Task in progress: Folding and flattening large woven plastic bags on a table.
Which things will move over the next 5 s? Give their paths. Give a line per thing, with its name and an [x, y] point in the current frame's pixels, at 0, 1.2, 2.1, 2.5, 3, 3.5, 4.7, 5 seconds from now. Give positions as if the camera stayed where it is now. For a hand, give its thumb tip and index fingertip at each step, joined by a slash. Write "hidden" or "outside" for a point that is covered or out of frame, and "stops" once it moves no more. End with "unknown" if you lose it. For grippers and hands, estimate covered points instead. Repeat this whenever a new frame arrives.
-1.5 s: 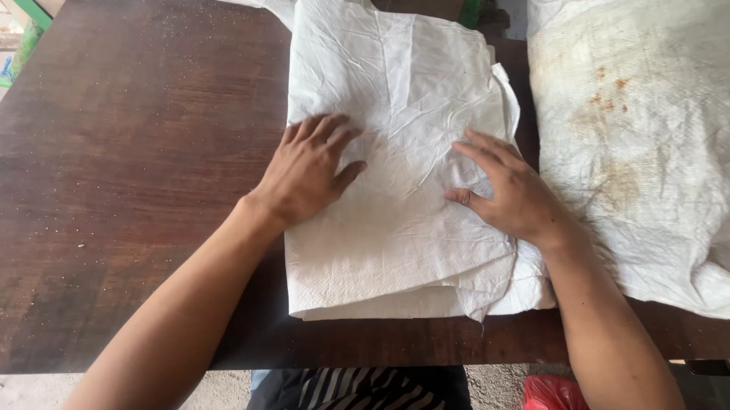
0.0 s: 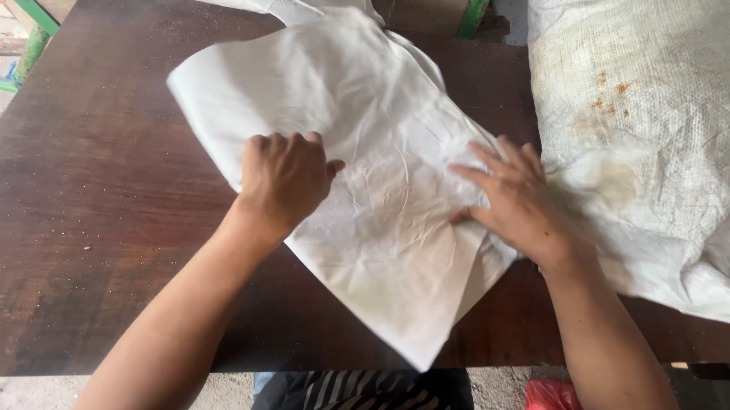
empty white woven plastic bag: [365, 188] [303, 173] [350, 178] [348, 175] [331, 189] [322, 193] [369, 172] [370, 186]
left hand: [343, 166]/[302, 178] [331, 163]/[313, 142] [328, 153]/[303, 103] [316, 150]/[294, 112] [293, 127]/[257, 143] [295, 133]/[263, 149] [256, 97]/[210, 82] [248, 96]/[223, 115]
right hand: [460, 224]/[453, 171] [448, 175]/[469, 171] [484, 179]/[486, 169] [456, 194]/[475, 168] [446, 198]/[464, 157] [445, 197]/[462, 153] [524, 129]/[524, 116] [506, 161]/[503, 141]

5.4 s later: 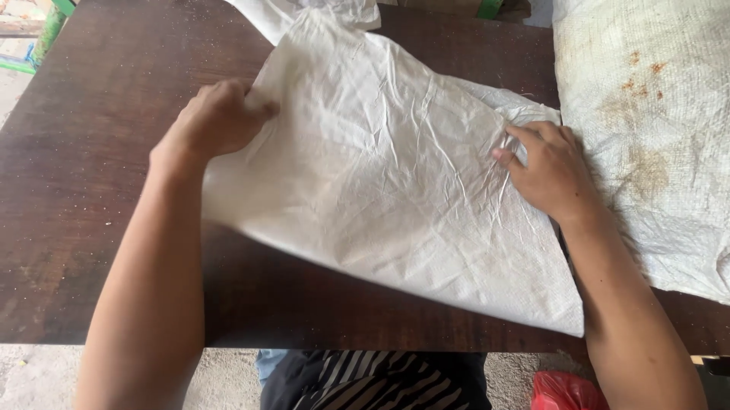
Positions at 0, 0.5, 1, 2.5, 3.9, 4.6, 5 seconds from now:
empty white woven plastic bag: [382, 177] [375, 193] [350, 187] [350, 161] [337, 162] [342, 160] [343, 158]
left hand: [271, 101]/[258, 103] [273, 116]/[252, 111] [223, 92]/[209, 113] [190, 245]/[173, 246] [395, 292]/[379, 221] stops
right hand: [496, 152]/[510, 130] [482, 168]/[497, 129] [492, 157]/[522, 142] [473, 175]/[482, 133] [469, 251]/[459, 192] [467, 266]/[460, 210] [462, 271]/[454, 202]

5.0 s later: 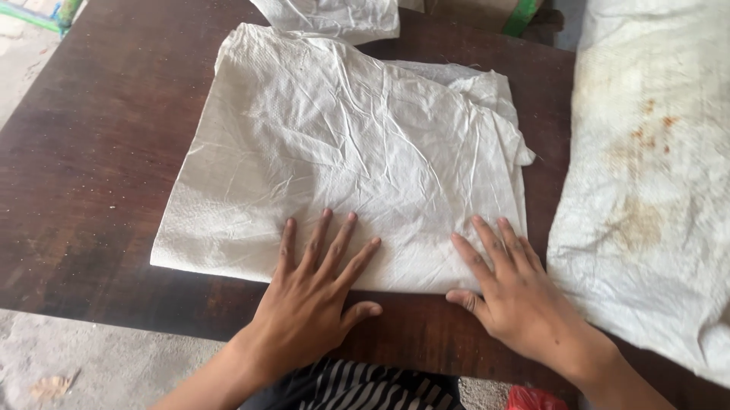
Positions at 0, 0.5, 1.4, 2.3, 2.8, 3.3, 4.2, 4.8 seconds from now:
empty white woven plastic bag: [348, 171] [354, 170] [348, 172] [352, 187] [345, 188] [349, 186] [340, 194] [331, 192]
left hand: [381, 310]/[374, 237] [387, 309]/[379, 236] [371, 323]/[373, 248] [198, 239]/[173, 233] [193, 241]/[168, 236] [205, 242]/[157, 201] [179, 258]/[165, 220] [148, 267]/[137, 261]
right hand: [450, 299]/[453, 229] [452, 303]/[459, 234] [443, 295]/[448, 232] [447, 305]/[431, 250] [441, 308]/[432, 257] [410, 309]/[431, 255] [343, 318]/[365, 267] [331, 323]/[347, 261]

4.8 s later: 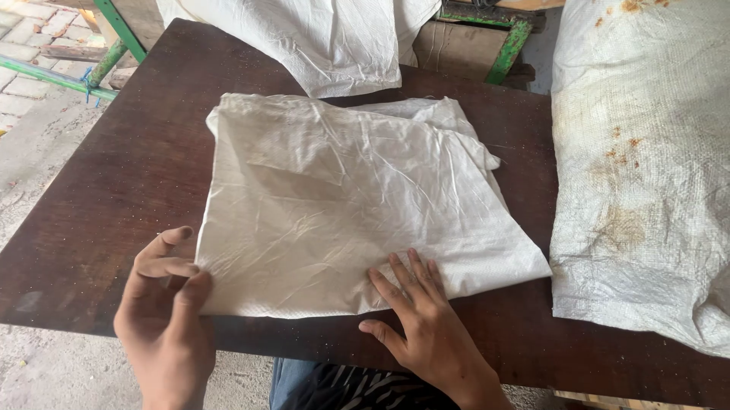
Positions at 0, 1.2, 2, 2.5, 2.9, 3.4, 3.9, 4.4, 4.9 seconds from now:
empty white woven plastic bag: [359, 207] [350, 206] [406, 164] [438, 170] [445, 171] [446, 166] [412, 178] [402, 130] [413, 121]
left hand: [206, 278]/[197, 272] [217, 299]/[225, 276] [442, 130]/[458, 92] [353, 121]/[292, 72] [334, 114]/[276, 86] [329, 113]/[322, 121] [319, 107]/[311, 131] [323, 109]/[310, 115] [331, 112]/[325, 117]
right hand: [363, 327]/[373, 270] [370, 310]/[368, 275] [470, 293]/[460, 299] [519, 301]/[523, 299] [523, 299]/[531, 301] [532, 298]/[533, 291] [499, 305]/[530, 277] [503, 184]/[510, 193] [520, 169]/[523, 163]

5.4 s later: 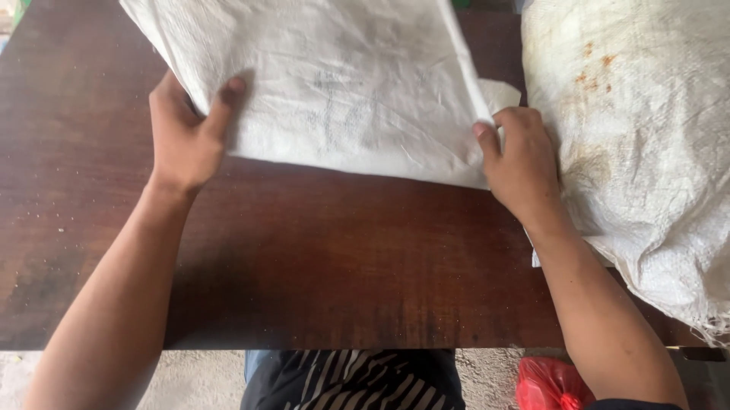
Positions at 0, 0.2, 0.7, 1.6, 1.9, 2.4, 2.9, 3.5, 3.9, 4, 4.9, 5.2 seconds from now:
empty white woven plastic bag: [331, 82] [337, 77] [348, 81] [347, 118] [335, 93] [323, 79] [345, 86] [346, 104] [351, 87] [351, 88] [353, 114] [357, 116]
left hand: [230, 84]/[231, 83] [234, 81]/[232, 84] [248, 86]/[227, 125] [254, 95]/[250, 123] [220, 67]/[223, 89] [200, 57]/[197, 64] [236, 80]/[236, 108] [248, 87]/[237, 130] [240, 96]/[222, 122] [245, 108]/[230, 132] [267, 131]/[233, 105] [268, 127]/[228, 91]
right hand: [477, 128]/[493, 127] [483, 123]/[495, 133] [485, 142]/[503, 105] [455, 161]/[464, 162] [461, 145]/[476, 131] [473, 141]/[472, 145] [456, 145]/[481, 144] [455, 158]/[480, 156] [481, 146]/[497, 156] [481, 146]/[498, 154] [481, 161]/[498, 172] [478, 167]/[492, 180]

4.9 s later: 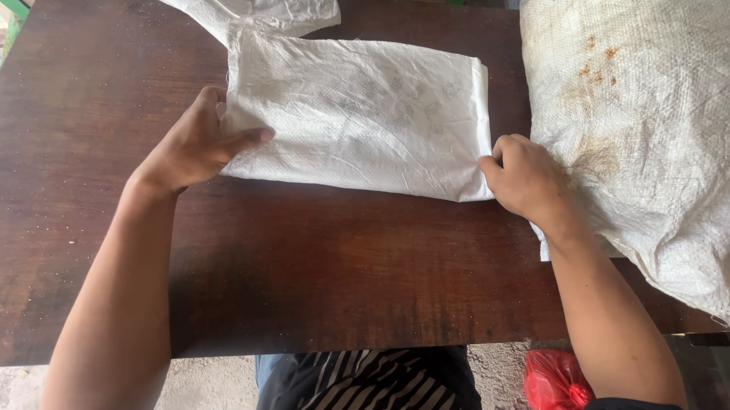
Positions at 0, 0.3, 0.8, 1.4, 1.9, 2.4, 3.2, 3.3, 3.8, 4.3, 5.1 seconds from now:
empty white woven plastic bag: [356, 117] [360, 119] [359, 118] [361, 118] [361, 94] [355, 105] [362, 107] [365, 107] [367, 107] [365, 114] [365, 116]
left hand: [272, 136]/[236, 112] [272, 133]/[231, 97] [273, 131]/[229, 94] [274, 127]/[229, 92] [265, 115]/[246, 96] [272, 113]/[257, 107] [268, 106]/[236, 74] [264, 111]/[235, 75] [254, 96]/[226, 43] [263, 108]/[231, 74] [262, 117]/[235, 88]
right hand: [482, 160]/[499, 171] [480, 166]/[494, 178] [476, 163]/[494, 165] [477, 173]/[475, 151] [491, 151]/[479, 135] [478, 145]/[476, 131] [493, 154]/[486, 140] [493, 155]/[487, 140] [490, 157]/[486, 143] [490, 160]/[486, 145] [486, 162]/[484, 148]

